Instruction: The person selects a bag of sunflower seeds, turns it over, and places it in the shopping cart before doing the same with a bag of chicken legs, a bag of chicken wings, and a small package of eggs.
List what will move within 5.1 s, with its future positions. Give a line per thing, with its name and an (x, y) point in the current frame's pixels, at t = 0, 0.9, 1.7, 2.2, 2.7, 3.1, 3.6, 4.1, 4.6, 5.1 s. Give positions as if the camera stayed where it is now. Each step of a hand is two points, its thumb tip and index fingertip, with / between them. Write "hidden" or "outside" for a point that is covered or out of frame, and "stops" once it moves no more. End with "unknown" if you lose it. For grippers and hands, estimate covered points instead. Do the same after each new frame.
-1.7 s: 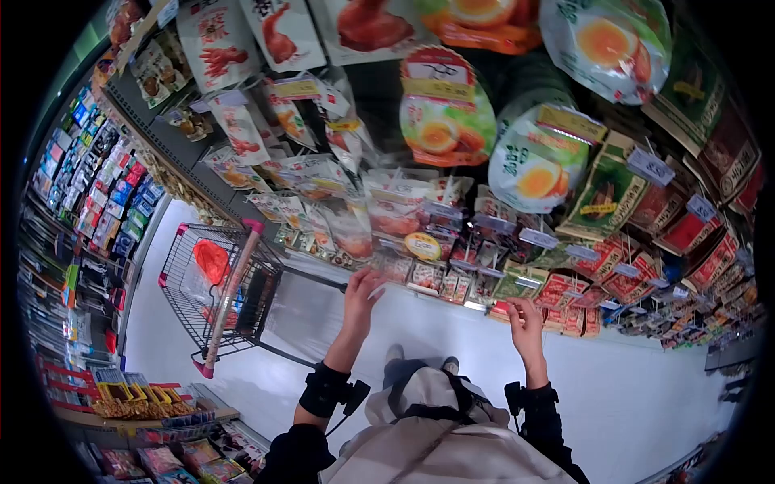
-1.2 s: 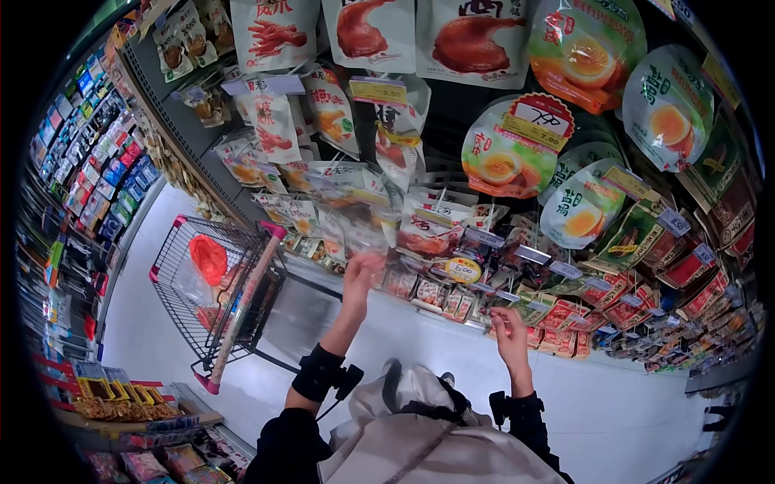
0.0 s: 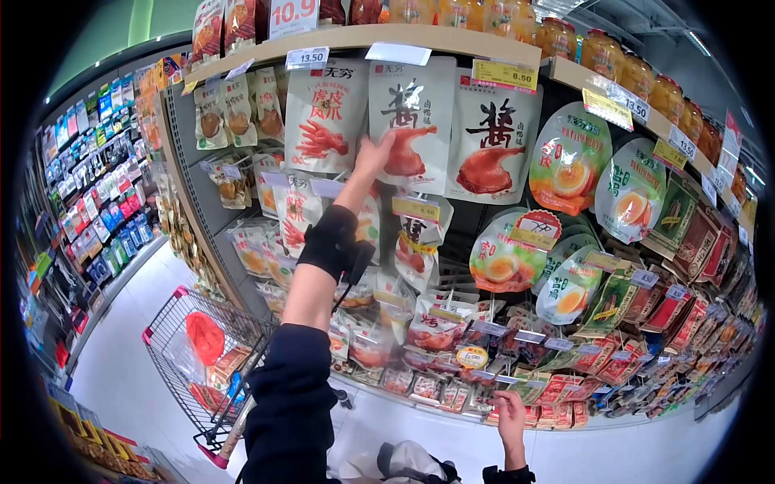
white braised duck leg pouch: (412, 123) (409, 126) (432, 266) (441, 290) (444, 292) (447, 295) (377, 327) (373, 331) (373, 331) (364, 345)
left hand: (390, 132)/(367, 133) (369, 131)/(374, 135) (384, 298)/(390, 292) (400, 306)/(414, 308) (402, 314)/(414, 311) (403, 320)/(415, 315) (403, 335)/(427, 358) (408, 344)/(418, 366) (408, 342)/(417, 356) (401, 351)/(419, 367)
right hand: (499, 400)/(496, 396) (502, 406)/(499, 402) (492, 351)/(498, 326) (488, 347)/(493, 328) (483, 355)/(490, 336) (487, 355)/(493, 339) (439, 410)/(434, 391) (448, 401)/(448, 379) (425, 417)/(412, 395) (429, 427)/(425, 402)

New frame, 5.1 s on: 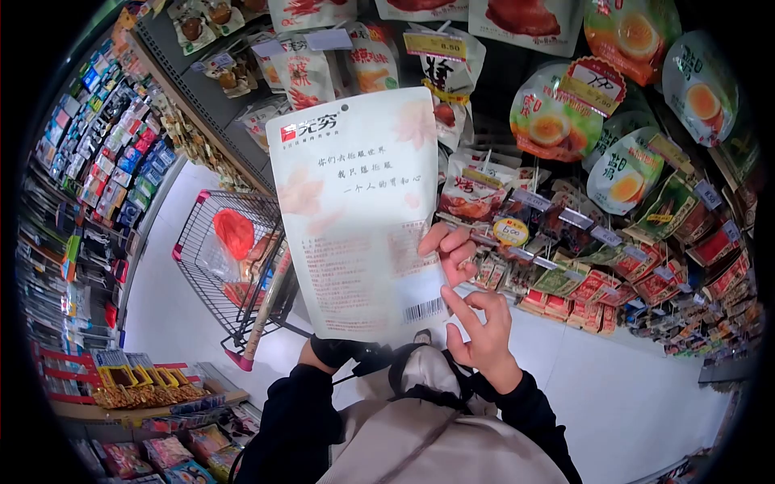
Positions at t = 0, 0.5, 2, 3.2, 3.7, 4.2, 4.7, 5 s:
white braised duck leg pouch: (361, 213) (339, 372) (149, 415) (109, 339) (121, 254) (178, 222) (205, 225) (199, 233)
left hand: (411, 220)/(436, 244) (388, 388)/(421, 397) (151, 415)/(160, 421) (148, 347)/(156, 338) (157, 270)/(161, 274) (216, 241)/(216, 245) (238, 259)/(239, 260) (232, 257)/(233, 258)
right hand: (451, 324)/(445, 292) (460, 408)/(450, 398) (207, 438)/(188, 437) (192, 331)/(197, 318) (200, 274)/(209, 263) (210, 287)/(216, 278) (218, 294)/(226, 289) (218, 296)/(224, 292)

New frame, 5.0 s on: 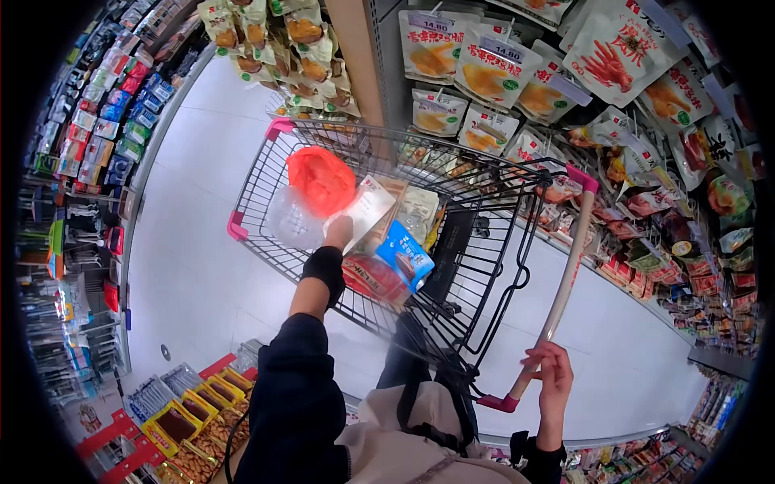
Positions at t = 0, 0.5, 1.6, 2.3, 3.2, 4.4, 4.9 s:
white braised duck leg pouch: (363, 211) (310, 193) stops
wire shopping cart with pink corners: (400, 240) (407, 249) (359, 222) (336, 204) (329, 193) stops
left hand: (348, 225)/(348, 226) (414, 340)/(415, 330) (373, 322)/(369, 317) (350, 316)/(346, 310) (645, 201)/(647, 186) (681, 93)/(679, 86) (679, 97)/(678, 90)
right hand: (547, 356)/(542, 343) (552, 323)/(559, 298) (500, 264)/(497, 254) (478, 258)/(471, 245) (669, 248)/(667, 241) unknown

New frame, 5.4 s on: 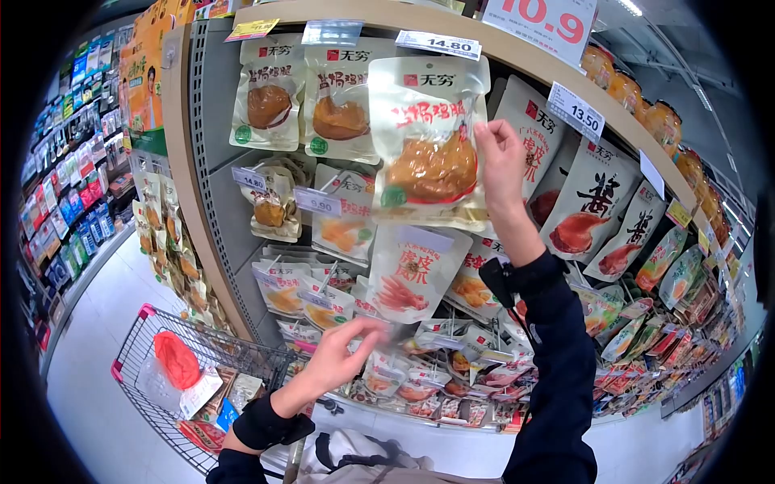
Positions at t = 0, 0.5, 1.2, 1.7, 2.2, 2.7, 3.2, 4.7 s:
cream salt-baked chicken leg pouch: (430, 143) (413, 258) (408, 264) (390, 290) (388, 287) (400, 287) (343, 250) (365, 295)
left hand: (377, 335)/(383, 326) (360, 329)/(357, 296) (350, 323)/(351, 301) (352, 305)/(350, 292) (342, 310)/(344, 304) (381, 356)/(392, 346) (333, 333)/(326, 312) (344, 362)/(338, 342)
right hand: (479, 123)/(479, 137) (460, 258)/(459, 272) (453, 271)/(455, 286) (432, 273)/(428, 282) (431, 288)/(434, 302) (450, 287)/(444, 294) (374, 366)/(372, 346) (421, 310)/(451, 262)

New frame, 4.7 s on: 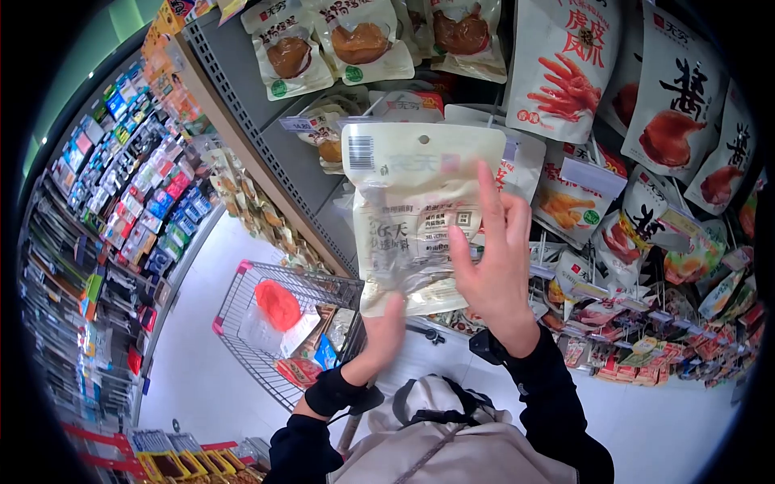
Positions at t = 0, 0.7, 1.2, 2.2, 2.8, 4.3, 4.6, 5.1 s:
cream salt-baked chicken leg pouch: (420, 218) (269, 323) (288, 342) (302, 343) (288, 338) stops
wire shopping cart with pink corners: (300, 339) (300, 339) (300, 339) (300, 339) (298, 339) (286, 343) (284, 340) (286, 336)
left hand: (395, 293)/(391, 271) (277, 394)/(272, 379) (270, 359)/(271, 358) (292, 348)/(299, 346) (315, 398)/(316, 392) (312, 401)/(304, 389) (320, 375)/(314, 365) (322, 379)/(319, 366)
right hand: (462, 232)/(488, 168) (479, 365)/(469, 356) (428, 347)/(420, 344) (368, 318)/(360, 311) (381, 350)/(376, 335) (331, 359)/(328, 344) (360, 378)/(354, 366) (401, 380)/(398, 371)

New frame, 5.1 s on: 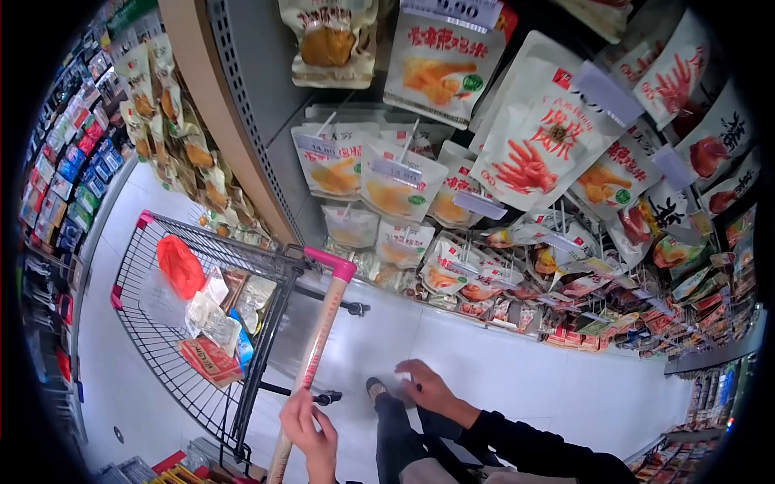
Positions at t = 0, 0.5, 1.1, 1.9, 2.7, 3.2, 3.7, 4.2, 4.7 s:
white spicy chicken leg pouch with green-printed back: (400, 184) (400, 184) (409, 195) (430, 299) (450, 308) (445, 311) (427, 317) (425, 317) (432, 318)
left hand: (311, 409)/(305, 393) (393, 365)/(384, 345) (412, 354)/(407, 338) (397, 340)/(388, 328) (460, 357)/(449, 332) (437, 349)/(431, 334) (412, 351)/(413, 343) (405, 345)/(409, 339) (408, 346)/(413, 339)
right hand: (406, 382)/(401, 372) (438, 224)/(442, 213) (430, 209)/(429, 208) (465, 288)/(463, 288) (469, 320)/(470, 321) (455, 349)/(455, 334) (481, 342)/(479, 325) (481, 359)/(480, 342) (475, 371)/(471, 357)

